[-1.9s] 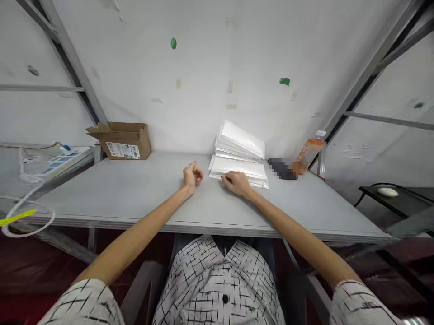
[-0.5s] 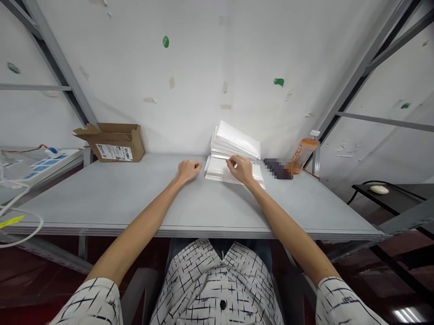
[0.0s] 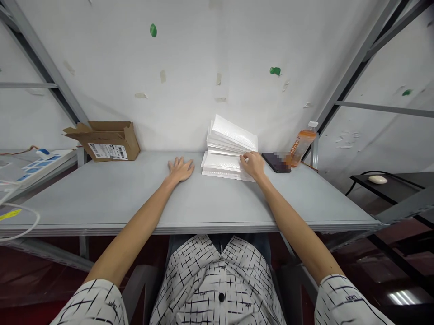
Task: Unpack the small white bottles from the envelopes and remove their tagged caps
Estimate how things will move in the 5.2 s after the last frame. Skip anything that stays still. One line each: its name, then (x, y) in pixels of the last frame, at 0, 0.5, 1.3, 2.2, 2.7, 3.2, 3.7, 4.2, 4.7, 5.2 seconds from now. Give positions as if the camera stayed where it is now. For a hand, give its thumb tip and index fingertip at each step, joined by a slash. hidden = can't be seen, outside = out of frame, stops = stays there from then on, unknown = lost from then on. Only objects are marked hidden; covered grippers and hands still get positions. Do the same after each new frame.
white bubble envelope: (229, 163) (229, 163) (229, 164) (222, 167) (211, 155) (214, 161) (211, 160) (208, 160) (201, 159) (199, 163)
left hand: (194, 165)/(193, 161) (194, 166)/(191, 162) (193, 167)/(191, 164) (210, 177)/(209, 164) (200, 161)/(202, 159) (206, 168)/(204, 165) (206, 161)/(196, 153) (188, 146)/(185, 153) (177, 142)/(177, 149) (179, 143)/(176, 139)
right hand: (243, 156)/(242, 160) (241, 158)/(241, 161) (230, 172)/(234, 160) (213, 172)/(220, 164) (233, 158)/(230, 155) (233, 159)/(232, 163) (231, 163)/(237, 166) (232, 163)/(236, 163) (233, 162)/(233, 162) (229, 166)/(228, 169)

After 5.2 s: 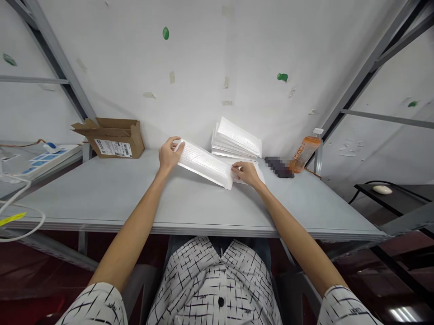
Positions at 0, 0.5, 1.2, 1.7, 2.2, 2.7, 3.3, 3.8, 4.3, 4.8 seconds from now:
white bubble envelope: (205, 163) (208, 164) (211, 166) (211, 166) (200, 157) (193, 155) (186, 161) (186, 159) (186, 162) (184, 165)
left hand: (184, 143)/(182, 139) (209, 177)/(217, 157) (200, 169)/(216, 154) (207, 174)/(214, 155) (200, 163)/(216, 151) (196, 162)/(208, 151) (188, 166)/(198, 153) (187, 165)/(198, 152) (188, 167)/(198, 153) (185, 169)/(191, 158)
right hand: (233, 168)/(231, 171) (230, 165)/(231, 169) (231, 165)/(229, 169) (235, 161)/(232, 166) (232, 168)/(230, 169) (233, 168)/(229, 167) (230, 178)/(233, 175) (226, 185)/(233, 181) (219, 182)/(220, 180) (221, 174)/(220, 177)

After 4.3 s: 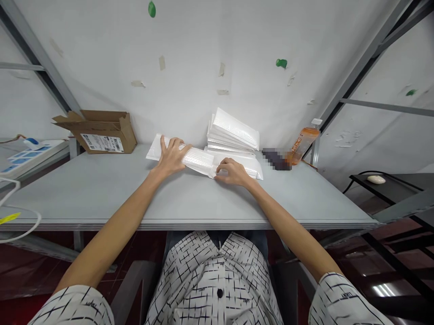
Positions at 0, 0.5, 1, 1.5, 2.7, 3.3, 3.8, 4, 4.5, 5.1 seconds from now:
white bubble envelope: (181, 156) (178, 160) (172, 159) (170, 152) stops
small white bottle: hidden hidden hidden hidden (205, 169) (204, 168) (169, 160) (165, 159) stops
small white bottle: hidden hidden hidden hidden hidden (222, 175) (192, 161) (180, 159) (168, 160) (167, 159)
left hand: (183, 161)/(193, 147) (181, 163)/(186, 152) (184, 166)/(179, 149) (173, 158)/(177, 155) (198, 164)/(200, 162) (206, 172)/(203, 172) (173, 168)/(173, 166) (168, 167)/(169, 164) (168, 167)/(164, 166) (167, 168)/(165, 166)
right hand: (216, 177)/(217, 174) (217, 168)/(216, 171) (228, 155)/(227, 159) (218, 163)/(216, 165) (209, 163)/(203, 159) (226, 182)/(230, 177) (190, 166)/(193, 163) (181, 167)/(183, 164) (166, 167)/(169, 163) (169, 168)/(169, 165)

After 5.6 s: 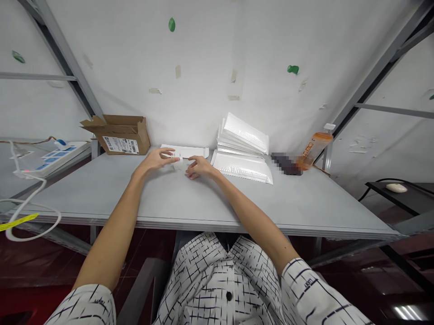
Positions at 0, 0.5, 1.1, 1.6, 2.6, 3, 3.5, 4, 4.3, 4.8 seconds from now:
white bubble envelope: (242, 167) (240, 166) (237, 165) (234, 169) (228, 162) (225, 162) (219, 161) stops
left hand: (177, 159)/(175, 152) (217, 168)/(213, 166) (221, 176)/(222, 160) (204, 173)/(214, 161) (211, 168)/(206, 161) (207, 163)/(206, 152) (201, 145)/(195, 134) (209, 160)/(198, 133) (209, 160)/(202, 137) (207, 168)/(203, 146)
right hand: (186, 172)/(185, 160) (236, 174)/(238, 160) (232, 174)/(235, 162) (240, 160)/(239, 161) (254, 163)/(248, 156) (253, 160)/(252, 163) (244, 175)/(244, 167) (244, 178)/(243, 171) (244, 178)/(246, 174) (245, 178)/(248, 173)

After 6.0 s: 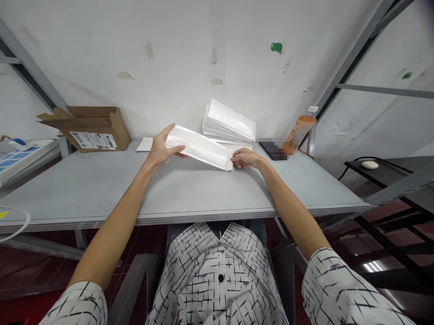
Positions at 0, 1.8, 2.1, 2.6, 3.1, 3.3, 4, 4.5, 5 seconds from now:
white bubble envelope: (199, 148) (200, 154) (205, 162) (206, 162) (203, 160) stops
left hand: (187, 146)/(178, 123) (185, 149)/(182, 141) (192, 162)/(188, 157) (192, 163)/(182, 165) (209, 171)/(209, 158) (205, 167)/(206, 158) (202, 168)/(202, 162) (199, 167)/(202, 166) (206, 168)/(208, 161)
right hand: (229, 162)/(236, 160) (231, 164)/(231, 160) (231, 165)/(230, 161) (236, 168)/(231, 161) (230, 164)/(230, 163) (232, 163)/(233, 162) (239, 161)/(237, 160) stops

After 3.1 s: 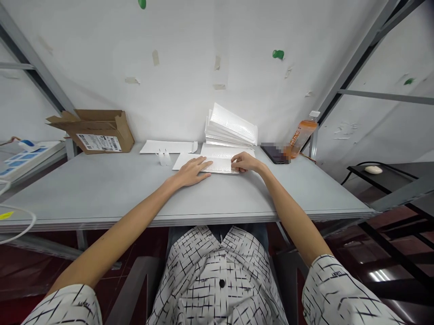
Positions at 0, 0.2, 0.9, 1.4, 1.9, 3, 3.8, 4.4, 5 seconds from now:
small white bottle: hidden hidden (237, 162) (236, 159) (237, 158) (227, 142) (173, 157) stops
left hand: (211, 174)/(212, 161) (208, 170)/(209, 161) (204, 171)/(204, 165) (201, 170)/(205, 169) (208, 171)/(211, 164) (213, 174)/(214, 168) stops
right hand: (232, 168)/(232, 166) (234, 167)/(235, 165) (241, 165)/(239, 163) (241, 164)/(240, 162) (243, 162)/(242, 161) (224, 148)/(225, 140) (176, 160)/(174, 155) (195, 148)/(193, 140) (235, 168)/(233, 168)

